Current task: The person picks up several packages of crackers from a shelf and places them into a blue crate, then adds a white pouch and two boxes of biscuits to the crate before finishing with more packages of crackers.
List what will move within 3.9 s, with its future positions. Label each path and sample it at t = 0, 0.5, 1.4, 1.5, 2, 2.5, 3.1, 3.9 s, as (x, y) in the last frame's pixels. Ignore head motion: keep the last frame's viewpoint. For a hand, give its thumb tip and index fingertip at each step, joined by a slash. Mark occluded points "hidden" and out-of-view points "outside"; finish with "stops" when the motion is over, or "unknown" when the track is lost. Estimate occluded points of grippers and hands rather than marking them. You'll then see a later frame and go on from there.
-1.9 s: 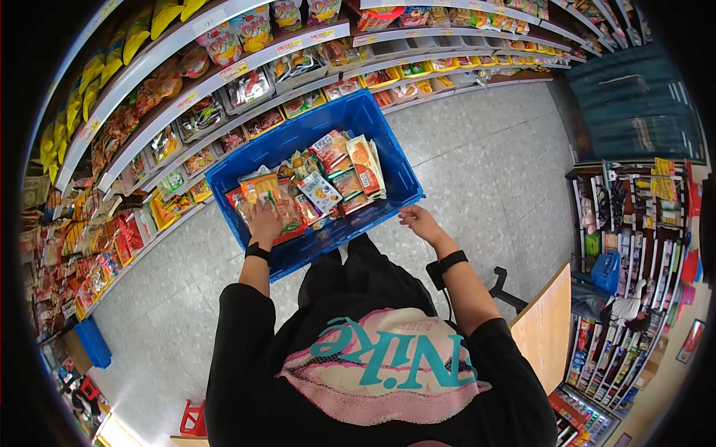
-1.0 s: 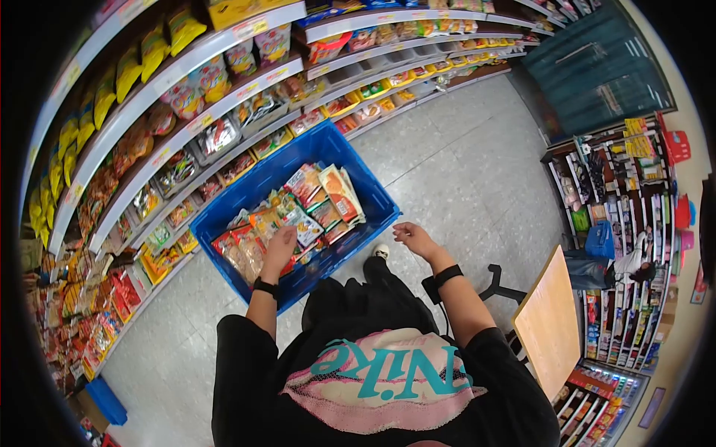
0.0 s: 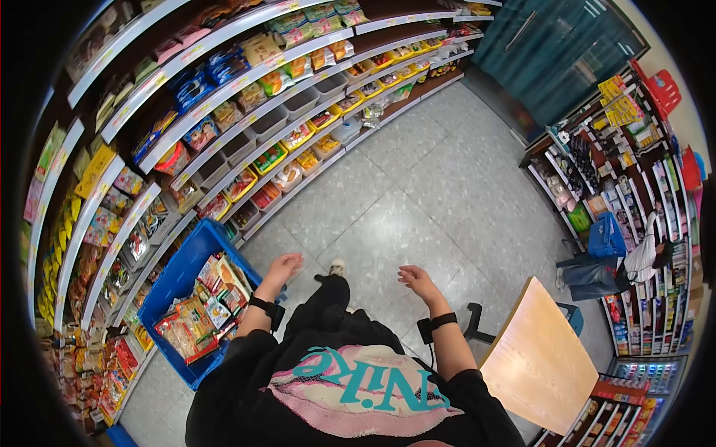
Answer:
left hand: (296, 258)/(300, 256) (335, 183)/(336, 186) (418, 90)/(417, 94) (426, 83)/(425, 88) (442, 56)/(441, 58) (442, 38)/(434, 31) (433, 28)/(427, 27) (431, 23)/(426, 24)
right hand: (402, 272)/(399, 268) (438, 196)/(436, 197) (471, 113)/(467, 114) (473, 110)/(470, 112) (479, 86)/(476, 89) (481, 70)/(479, 74) (480, 63)/(478, 64) (479, 61)/(476, 62)

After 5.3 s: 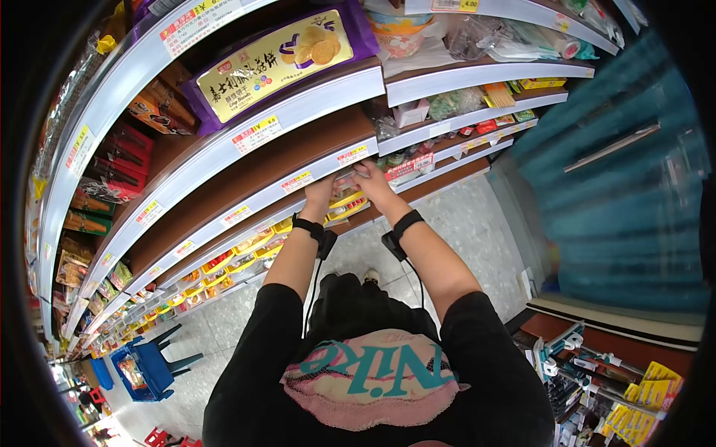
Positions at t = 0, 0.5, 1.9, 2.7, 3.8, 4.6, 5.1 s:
orange rice cracker pack: hidden hidden (301, 205) (298, 230) (288, 385) (212, 412) (195, 429)
orange rice cracker pack: hidden hidden (336, 180) (354, 208) hidden hidden hidden
left hand: (337, 170)/(335, 166) (333, 175)/(331, 171) (291, 220)/(299, 215) (284, 252)/(290, 251) (265, 400)/(272, 385) (203, 419)/(205, 405) (188, 435)/(192, 417)
right hand: (352, 174)/(352, 163) (342, 161)/(345, 161) (348, 181)/(353, 182) (371, 234)/(371, 225) (299, 403)/(301, 390) (215, 428)/(222, 417) (200, 443)/(206, 434)

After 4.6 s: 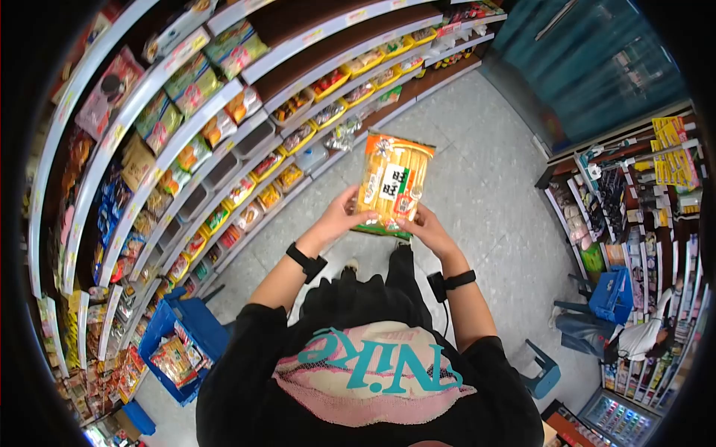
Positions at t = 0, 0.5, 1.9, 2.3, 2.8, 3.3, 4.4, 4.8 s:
orange rice cracker pack: (394, 183) (355, 259) (214, 359) (222, 372) (219, 384) (172, 364) (166, 354) (167, 353)
orange rice cracker pack: hidden hidden hidden hidden hidden (163, 371) (156, 355) (157, 355)
left hand: (375, 216)/(371, 191) (330, 311)/(329, 267) (201, 390)/(204, 377) (206, 405)/(209, 391) (212, 409)/(215, 399) (174, 381)/(175, 373) (164, 364)/(164, 362) (164, 362)/(162, 360)
right hand: (399, 221)/(398, 205) (356, 314)/(360, 292) (214, 396)/(216, 382) (221, 411)/(226, 396) (280, 422)/(283, 415) (249, 409)/(251, 403) (206, 389)/(207, 387) (206, 386)/(208, 384)

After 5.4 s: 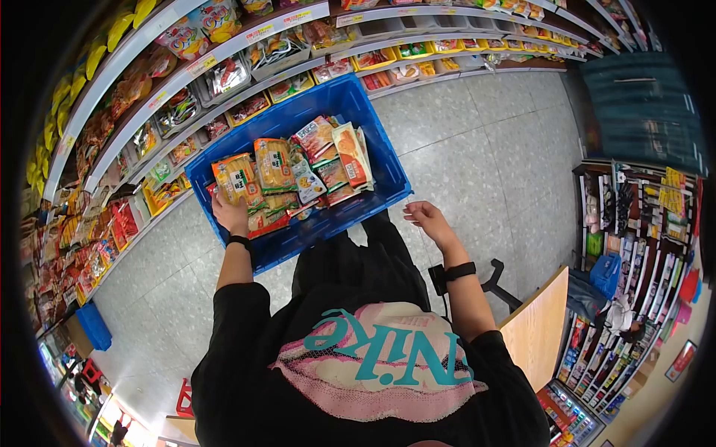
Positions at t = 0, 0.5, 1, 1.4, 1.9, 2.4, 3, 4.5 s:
red and cream biscuit packs: (351, 154) (351, 154) (351, 154) (350, 151) (357, 155) (363, 157) (343, 158) (309, 180)
left hand: (241, 197)/(218, 191) (256, 191)/(243, 181) (348, 181)/(342, 174) (369, 167)/(340, 161) (374, 169)/(345, 161) (368, 158)/(359, 157) (343, 161)/(337, 163) (308, 177)/(302, 183)
right hand: (412, 208)/(408, 207) (411, 211)/(406, 211) (407, 218)/(406, 215) (410, 226)/(409, 222) (417, 221)/(415, 217) (426, 221)/(424, 219) (420, 212)/(419, 209) (402, 217)/(401, 214)

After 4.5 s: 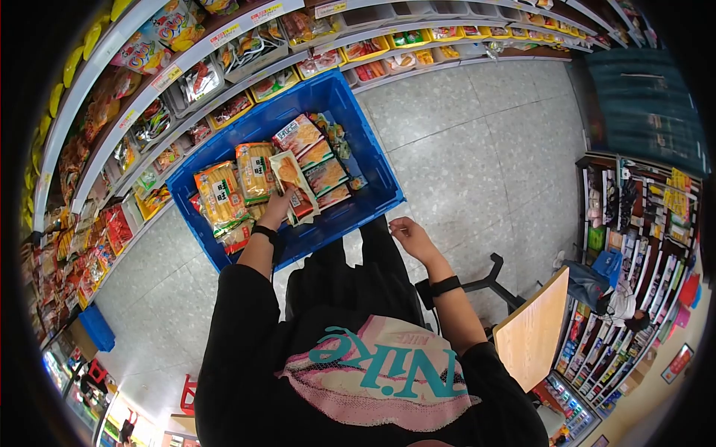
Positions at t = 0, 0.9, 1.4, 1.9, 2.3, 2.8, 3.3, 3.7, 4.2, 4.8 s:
red and cream biscuit packs: (294, 187) (345, 211) (341, 236) (353, 233) (350, 248) (371, 238) (493, 209) (571, 193) (596, 164) (616, 114)
left hand: (292, 185)/(287, 190) (336, 211)/(340, 191) (316, 212)/(323, 194) (304, 234)/(297, 183) (300, 242)/(287, 189) (314, 226)/(313, 196) (446, 188)/(440, 170) (548, 172)/(534, 158) (579, 144)/(570, 134) (601, 98)/(594, 93)
right hand: (392, 228)/(392, 224) (388, 201)/(390, 179) (376, 215)/(369, 205) (400, 208)/(394, 196) (401, 224)/(391, 202) (423, 219)/(407, 203) (516, 201)/(492, 190) (576, 192)/(554, 187) (596, 169)/(578, 166) (614, 124)/(600, 123)

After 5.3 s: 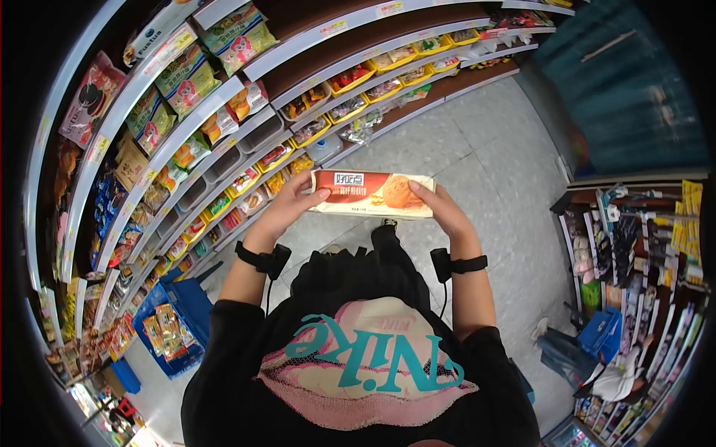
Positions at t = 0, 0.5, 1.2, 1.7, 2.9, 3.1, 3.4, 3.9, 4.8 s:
red and cream biscuit packs: (373, 193) (399, 159) (398, 130) (403, 132) (404, 172) (400, 172) (396, 175) (405, 162) (421, 149)
left hand: (328, 192)/(328, 179) (360, 160)/(356, 153) (361, 130)/(356, 121) (373, 130)/(364, 120) (384, 172)/(378, 164) (377, 174)/(372, 167) (374, 177)/(367, 171) (378, 168)/(368, 157) (392, 151)/(383, 133)
right hand: (414, 184)/(404, 186) (434, 141)/(423, 149) (431, 113)/(423, 122) (435, 116)/(428, 128) (431, 156)/(425, 172) (426, 152)/(420, 170) (421, 155)/(416, 172) (450, 134)/(428, 149) (461, 146)/(449, 146)

